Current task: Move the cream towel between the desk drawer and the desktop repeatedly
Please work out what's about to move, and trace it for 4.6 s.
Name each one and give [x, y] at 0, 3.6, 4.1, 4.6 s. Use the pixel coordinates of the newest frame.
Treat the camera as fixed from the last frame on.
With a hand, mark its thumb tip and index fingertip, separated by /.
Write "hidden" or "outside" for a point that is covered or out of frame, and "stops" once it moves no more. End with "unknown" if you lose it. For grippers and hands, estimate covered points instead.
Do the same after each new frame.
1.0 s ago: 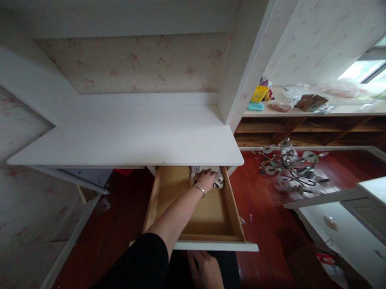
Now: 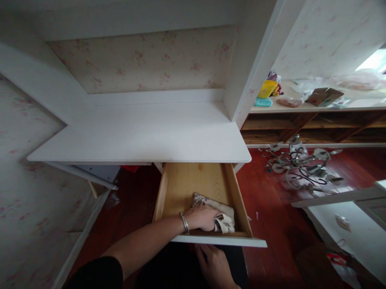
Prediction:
cream patterned towel: [216, 214] [181, 221] [165, 204] hidden
left hand: [215, 226]/[220, 221] [174, 218]/[180, 222] [162, 207]/[161, 212] unknown

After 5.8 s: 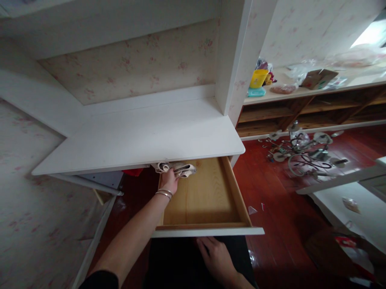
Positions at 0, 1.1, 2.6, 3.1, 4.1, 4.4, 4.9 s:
cream patterned towel: hidden [214, 167] [234, 214] [204, 224] [165, 195] [170, 171] [171, 179]

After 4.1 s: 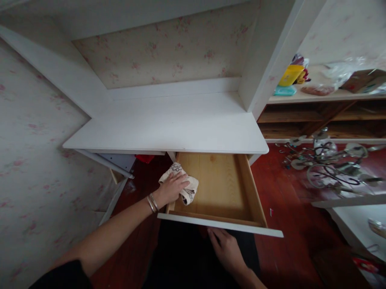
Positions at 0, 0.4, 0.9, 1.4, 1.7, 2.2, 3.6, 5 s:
cream patterned towel: [180, 183] [187, 161] [188, 168] [172, 191] [158, 211] [184, 197] [184, 157] [228, 166]
wooden desk drawer with white front: [215, 193] [215, 193] [215, 191] [213, 179] [213, 165] [212, 160] [208, 152] [208, 152]
left hand: [179, 188]/[190, 184] [188, 162]/[193, 161] [187, 168]/[196, 166] unknown
right hand: [211, 232]/[206, 231] [211, 231]/[206, 231] [212, 231]/[206, 230] [211, 206]/[206, 205] [208, 179]/[207, 179] [208, 160]/[207, 162] [252, 134]/[256, 133] [252, 134]/[256, 132]

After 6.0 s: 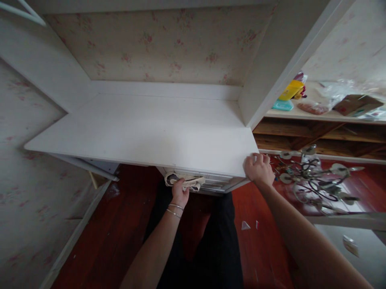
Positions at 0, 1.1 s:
cream patterned towel: [185, 182] [170, 178]
left hand: [185, 179]/[182, 177] [173, 174]/[170, 174]

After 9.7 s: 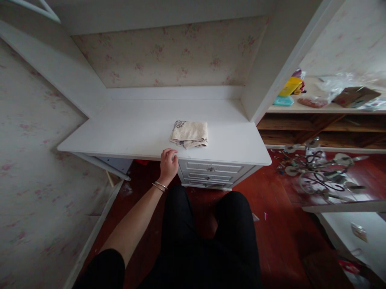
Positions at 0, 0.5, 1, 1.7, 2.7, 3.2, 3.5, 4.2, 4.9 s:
cream patterned towel: [190, 133] [190, 133] [190, 133] [190, 133] [188, 133] [194, 138] [199, 148] [202, 156] [198, 189]
wooden desk drawer with white front: [212, 168] [212, 168] [213, 167] [218, 176] [214, 206] stops
left hand: [175, 156]/[178, 153] [207, 174]/[211, 170] [213, 176]/[216, 169] [214, 196]/[219, 194] [215, 261]/[224, 244] [194, 235]/[204, 230] [181, 214]/[189, 211] [182, 215]/[189, 213] [182, 219]/[188, 216]

